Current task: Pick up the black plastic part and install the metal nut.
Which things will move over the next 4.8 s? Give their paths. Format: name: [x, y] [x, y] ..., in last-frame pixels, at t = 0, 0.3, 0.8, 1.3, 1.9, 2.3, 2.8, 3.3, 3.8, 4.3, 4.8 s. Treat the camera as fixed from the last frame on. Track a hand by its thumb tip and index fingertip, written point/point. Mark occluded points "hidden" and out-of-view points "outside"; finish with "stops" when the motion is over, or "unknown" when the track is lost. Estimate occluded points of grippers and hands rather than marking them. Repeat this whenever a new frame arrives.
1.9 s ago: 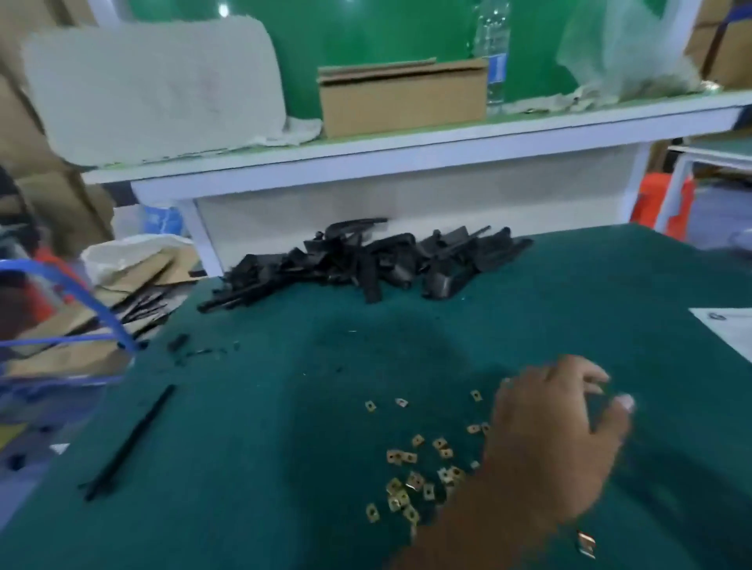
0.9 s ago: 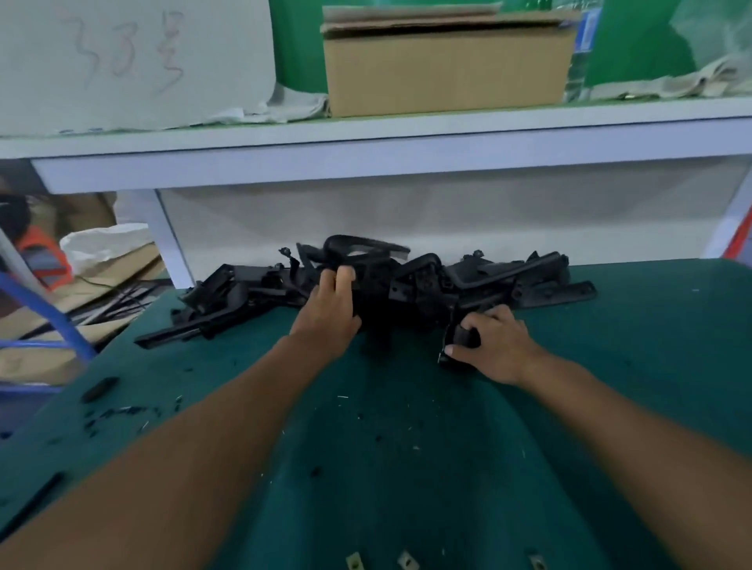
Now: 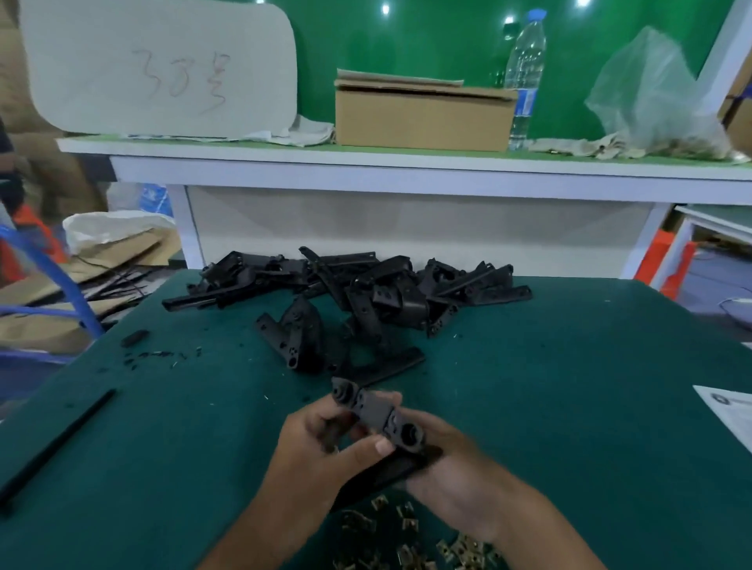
black L-shaped plastic part: [378, 444] [321, 426] [326, 458] [335, 463] [363, 522] [368, 528] [382, 543] [383, 534] [372, 517] [372, 513] [356, 475]
brass clip nut: hidden hidden hidden [380, 495] [423, 416] [419, 421] [417, 445] [407, 460] [391, 441] [393, 444] [349, 410]
left hand: [400, 448]/[395, 401] [322, 398]/[329, 392] [341, 412]/[336, 446] [344, 419]/[359, 410] [396, 473]/[412, 462] [404, 473]/[395, 496] [405, 494]/[427, 494] [405, 493]/[422, 491] [398, 470]/[395, 417] [396, 473]/[401, 430] [364, 428]/[357, 407]
right hand: [366, 438]/[345, 429] [374, 554]/[365, 504] [361, 542]/[356, 518] [379, 487]/[381, 492] [432, 416]/[416, 406] [425, 429]/[414, 411] [418, 456]/[423, 424] [410, 458]/[403, 448] [403, 459]/[406, 420] [406, 449]/[407, 425] [426, 428]/[413, 421]

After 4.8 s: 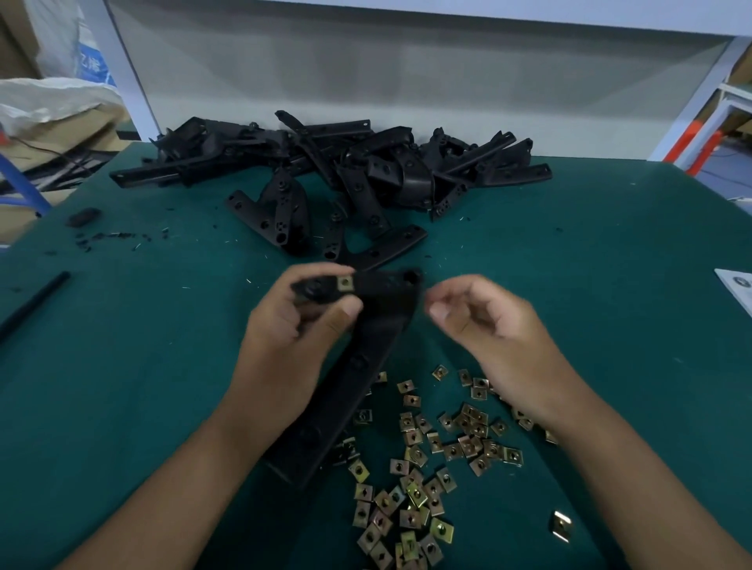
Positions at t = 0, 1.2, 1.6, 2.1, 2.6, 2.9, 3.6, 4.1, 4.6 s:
black L-shaped plastic part: [356, 353] [368, 353] [373, 360] [373, 361] [364, 363] [373, 347] [378, 356] stops
brass clip nut: [345, 283] [339, 288] [348, 296] [350, 299] [342, 306] [358, 329] [367, 336] stops
brass clip nut: hidden [458, 282] [450, 284] [458, 277] [457, 281] [429, 305] [408, 329] [415, 333] [409, 335]
left hand: [364, 304]/[355, 280] [368, 309]/[364, 284] [373, 326]/[373, 296] [372, 328]/[372, 297] [387, 344]/[388, 309] [408, 360]/[404, 341] [416, 369]/[408, 332] [413, 376]/[411, 334] [410, 377]/[408, 340]
right hand: [439, 304]/[422, 298] [459, 291]/[455, 277] [452, 291]/[446, 281] [454, 298]/[470, 272] [449, 289]/[436, 264] [433, 297]/[423, 284] [417, 318]/[413, 315] [417, 321]/[414, 320] [412, 323]/[415, 318]

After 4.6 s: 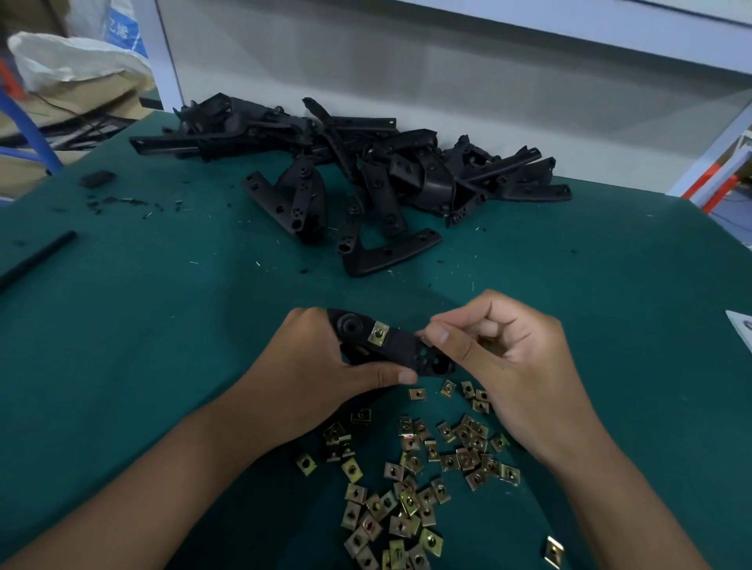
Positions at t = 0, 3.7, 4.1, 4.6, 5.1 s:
black L-shaped plastic part: [388, 353] [386, 379] [390, 383] [395, 379] [402, 385]
left hand: [421, 380]/[421, 342] [418, 352]/[416, 350] [413, 340]/[395, 359] [413, 348]/[403, 356] [426, 354]/[410, 362]
right hand: [430, 326]/[431, 321] [429, 355]/[425, 343] [427, 366]/[414, 353] [425, 356]/[414, 358] [430, 369]/[420, 367]

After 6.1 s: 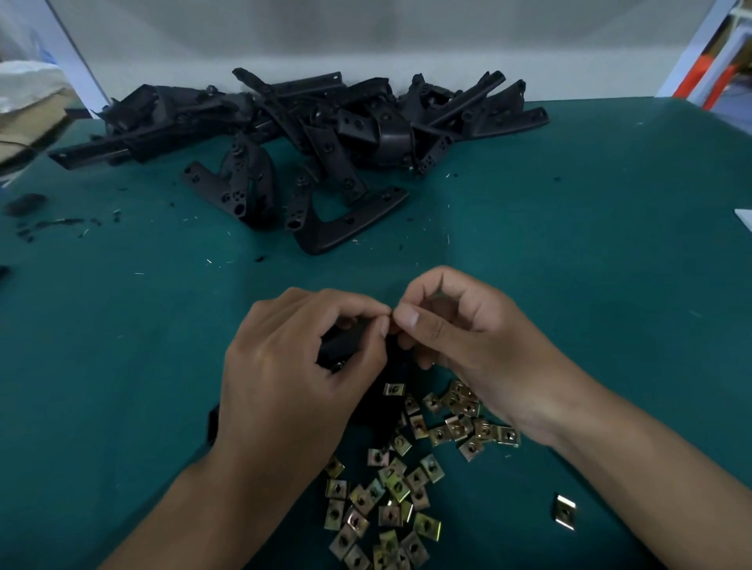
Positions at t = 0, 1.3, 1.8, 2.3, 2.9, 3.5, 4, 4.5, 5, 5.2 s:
black L-shaped plastic part: [350, 353] [374, 344] [363, 326] [362, 321] [356, 316] [356, 310] [361, 316] [591, 297] hidden hidden
brass clip nut: hidden [384, 332] [363, 309] [360, 307] [354, 297] [352, 295] [363, 308] [727, 174] hidden hidden
brass clip nut: hidden [428, 279] [424, 286] [419, 292] [414, 297] [407, 305] [417, 300] outside hidden hidden
left hand: [383, 320]/[386, 314] [396, 343]/[389, 333] [381, 326]/[382, 313] [376, 326]/[374, 310] [374, 318]/[376, 296] [374, 312]/[381, 290] [379, 323]/[385, 285] [442, 350]/[433, 298] outside unknown
right hand: [399, 314]/[399, 320] [437, 284]/[432, 266] [437, 290]/[425, 277] [425, 296]/[415, 282] [419, 303]/[409, 268] [401, 329]/[402, 284] [403, 318]/[407, 275] outside unknown

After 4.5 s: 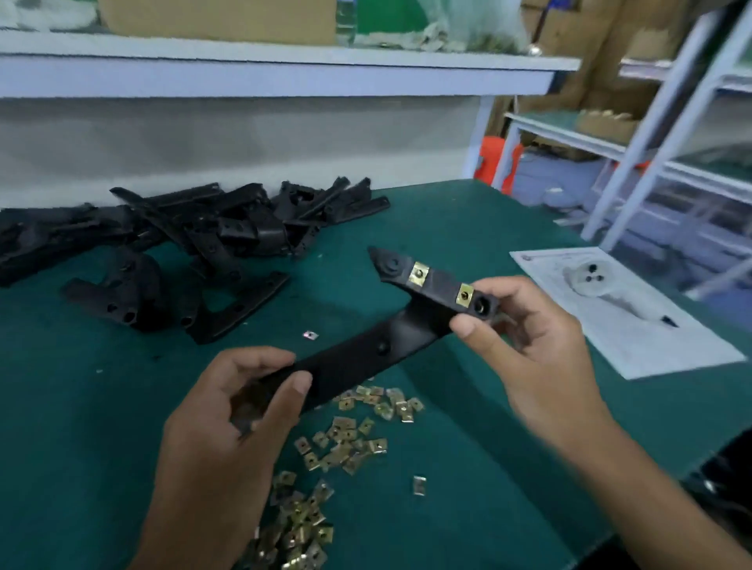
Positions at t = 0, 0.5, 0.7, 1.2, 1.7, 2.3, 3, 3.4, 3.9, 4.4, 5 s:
black L-shaped plastic part: [378, 343] outside outside hidden hidden hidden hidden hidden hidden hidden hidden
black L-shaped plastic part: [226, 311] [226, 311] [226, 311] [226, 311] [242, 309] [205, 328] [259, 425] [273, 431] [269, 438] [269, 438] [268, 446]
brass clip nut: [418, 275] outside outside hidden hidden hidden hidden hidden hidden hidden hidden
brass clip nut: [465, 295] outside outside hidden hidden hidden hidden hidden hidden hidden hidden
brass clip nut: hidden hidden hidden hidden hidden hidden [283, 355] [274, 358] [267, 356] stops
left hand: [302, 392]/[297, 361] outside outside outside [219, 315]/[195, 294] [124, 347]/[117, 338] [235, 373]/[236, 359] [260, 384]/[273, 374] [257, 376]/[277, 375] [254, 384]/[281, 375] [253, 386]/[284, 371]
right hand: [454, 319]/[457, 300] outside outside outside [358, 382]/[345, 378] [262, 456]/[265, 437] [282, 347]/[278, 342] [284, 365]/[277, 343] [274, 355]/[276, 344] [277, 361]/[281, 350] [277, 367]/[282, 357]

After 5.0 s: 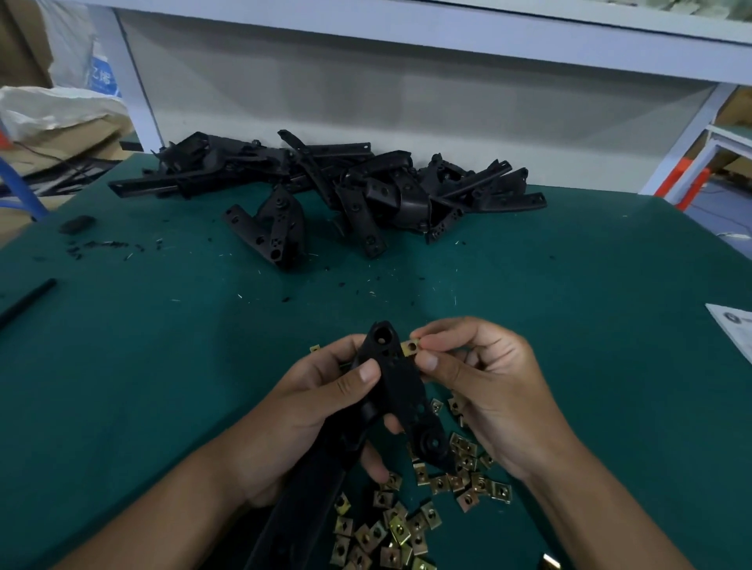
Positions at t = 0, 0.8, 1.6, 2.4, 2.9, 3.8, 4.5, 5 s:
black L-shaped plastic part: [356, 423] [320, 442] [341, 398] [349, 384] [335, 373] [318, 383] [328, 386] [351, 415]
brass clip nut: [410, 348] [400, 367] [388, 327] [350, 306] [322, 292] [314, 306] [331, 319] [361, 352]
brass clip nut: hidden hidden hidden hidden hidden [413, 356] [425, 332] [410, 350]
left hand: [381, 367]/[410, 359] [377, 371]/[419, 381] [377, 349]/[383, 328] [348, 335]/[339, 285] [327, 311]/[316, 266] [335, 338]/[318, 298] [369, 372]/[352, 314] [399, 405]/[377, 347]
right hand: [422, 358]/[428, 347] [414, 382]/[411, 374] [429, 334]/[404, 308] [415, 346]/[411, 310] [401, 371]/[387, 352] [421, 356]/[409, 343] [428, 339]/[430, 313] [419, 350]/[411, 347]

